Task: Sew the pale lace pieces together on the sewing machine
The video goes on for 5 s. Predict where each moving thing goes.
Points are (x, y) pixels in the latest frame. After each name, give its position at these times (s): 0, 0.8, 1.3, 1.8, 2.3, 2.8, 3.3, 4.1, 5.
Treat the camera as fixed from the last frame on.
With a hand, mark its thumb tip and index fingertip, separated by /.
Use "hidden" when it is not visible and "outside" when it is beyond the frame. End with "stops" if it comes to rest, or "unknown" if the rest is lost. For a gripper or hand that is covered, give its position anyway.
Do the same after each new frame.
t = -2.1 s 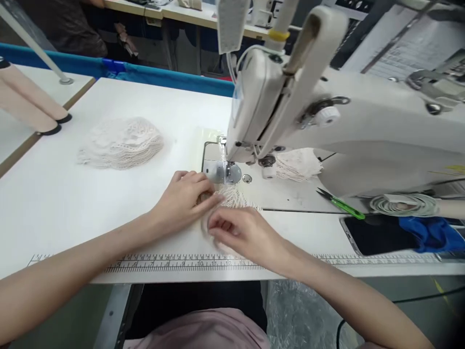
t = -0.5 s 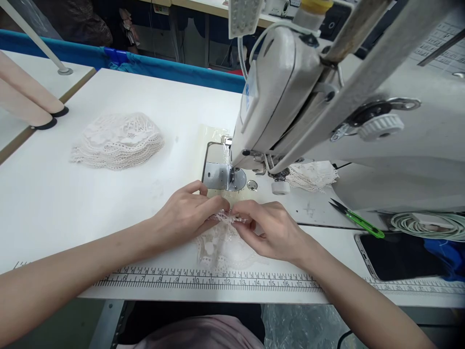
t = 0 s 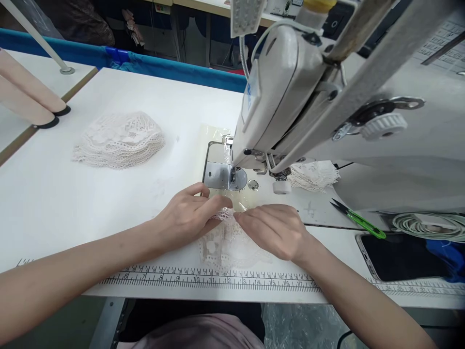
pale lace piece: (227, 240) (229, 227) (229, 225) (232, 215) (234, 210) (235, 209) (236, 199) (240, 188) (235, 193)
left hand: (218, 206)/(229, 209) (223, 206)/(227, 195) (227, 220)/(234, 208) (229, 208)/(238, 195) (229, 203)/(236, 190) (230, 201)/(236, 189) (229, 207)/(230, 196) (228, 193)/(220, 203) (220, 211)/(236, 204)
right hand: (243, 218)/(238, 223) (238, 198)/(233, 201) (244, 202)/(228, 189) (247, 200)/(237, 186) (248, 196)/(239, 180) (249, 195)/(240, 178) (245, 206)/(241, 199) (253, 191)/(242, 187) (249, 208)/(236, 206)

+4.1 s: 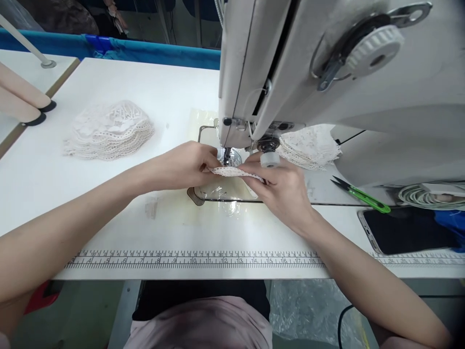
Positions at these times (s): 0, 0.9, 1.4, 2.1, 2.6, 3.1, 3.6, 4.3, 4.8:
pale lace piece: (232, 170) (228, 176) (228, 173) (229, 167) (226, 170) (226, 168) (225, 160) (222, 155) (220, 149)
left hand: (220, 176)/(214, 187) (214, 194)/(230, 186) (216, 181)/(230, 173) (224, 162)/(223, 176) (220, 189)/(232, 180) (220, 188)/(230, 177) (222, 182)/(229, 170) (220, 184)/(227, 172) (221, 178)/(227, 167)
right hand: (246, 171)/(235, 168) (243, 190)/(230, 189) (242, 177)/(231, 178) (238, 164)/(233, 164) (237, 184)/(231, 186) (238, 182)/(232, 184) (239, 174)/(229, 167) (246, 178)/(228, 171) (244, 174)/(229, 166)

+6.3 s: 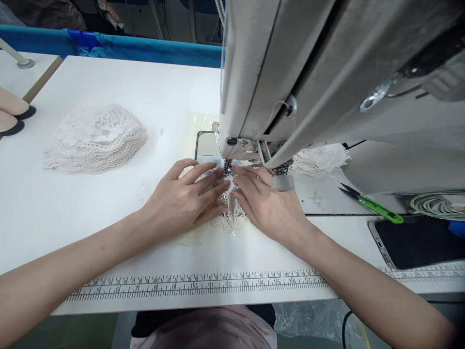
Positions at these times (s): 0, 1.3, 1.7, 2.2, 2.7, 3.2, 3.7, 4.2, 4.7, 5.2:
pale lace piece: (230, 198) (228, 188) (229, 187) (227, 185) (224, 180) (223, 171) (220, 166) (217, 158) (215, 152) (221, 224)
left hand: (225, 202)/(232, 183) (224, 219)/(228, 200) (219, 202)/(231, 192) (217, 203)/(228, 191) (216, 202)/(229, 193) (217, 202)/(227, 192) (220, 203)/(225, 189) (223, 196)/(225, 177) (218, 186)/(218, 165) (216, 195)/(209, 183)
right hand: (238, 189)/(234, 177) (243, 195)/(234, 190) (251, 195)/(231, 194) (246, 199)/(230, 199) (241, 196)/(230, 192) (242, 195)/(230, 191) (237, 195)/(232, 187) (235, 189)/(232, 178) (243, 189)/(232, 182) (250, 227)/(234, 232)

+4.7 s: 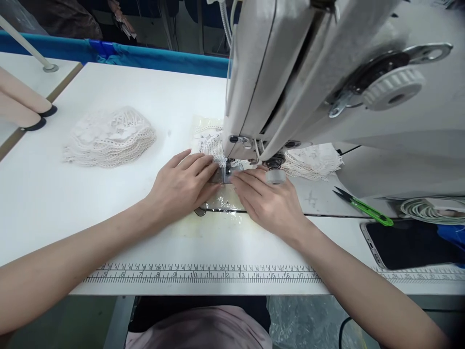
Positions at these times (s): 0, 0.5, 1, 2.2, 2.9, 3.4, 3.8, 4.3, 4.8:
pale lace piece: (218, 152) (221, 217) (217, 216) (229, 231) (236, 251) (241, 229) (244, 220) (244, 210) (242, 207)
left hand: (220, 184)/(220, 164) (217, 191)/(212, 180) (207, 179)/(206, 182) (218, 197)/(217, 203) (232, 228)/(229, 235) (224, 201)/(229, 198) (227, 209)/(232, 195) (226, 207)/(233, 192) (227, 203)/(232, 190)
right hand: (243, 187)/(232, 180) (248, 220)/(232, 225) (234, 207)/(220, 207) (239, 203)/(227, 198) (241, 230)/(242, 234) (232, 185)/(227, 185) (236, 185)/(229, 174) (250, 183)/(247, 178) (236, 189)/(237, 176)

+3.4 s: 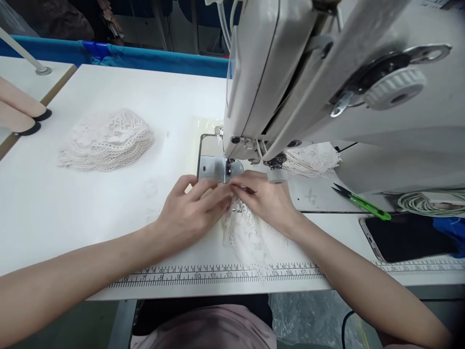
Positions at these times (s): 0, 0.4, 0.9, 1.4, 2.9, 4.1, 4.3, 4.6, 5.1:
pale lace piece: (243, 228) (246, 219) (246, 210) (243, 206) (238, 188) (237, 180) (237, 178) (238, 175) (240, 173)
left hand: (226, 201)/(230, 198) (229, 209)/(233, 195) (228, 207)/(234, 192) (229, 203)/(233, 189) (224, 193)/(233, 187) (222, 199)/(228, 193) (223, 197)/(228, 191) (224, 192)/(227, 187) (223, 192)/(226, 188)
right hand: (233, 184)/(227, 185) (237, 185)/(229, 174) (251, 183)/(247, 177) (237, 188)/(237, 176) (240, 194)/(236, 187) (245, 194)/(233, 194) (245, 192)/(233, 194) (243, 189)/(233, 187) (236, 196)/(231, 186)

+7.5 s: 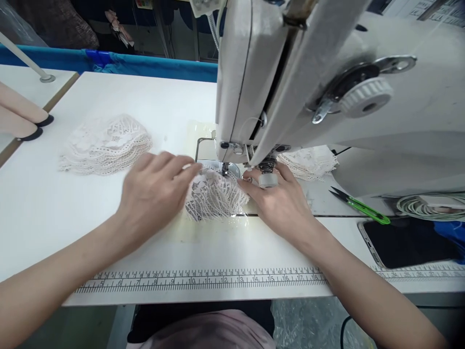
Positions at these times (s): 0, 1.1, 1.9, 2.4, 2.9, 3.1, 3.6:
pale lace piece: (215, 194) (201, 170) (200, 170) (213, 178) (198, 171) stops
left hand: (192, 175)/(201, 167) (222, 205)/(227, 186) (218, 197)/(219, 189) (224, 178)/(220, 179) (214, 203)/(227, 192) stops
right hand: (263, 183)/(242, 184) (252, 194)/(229, 190) (234, 184)/(226, 189) (231, 178)/(232, 181) (231, 205)/(226, 198) (230, 204)/(225, 197) (229, 202)/(226, 193)

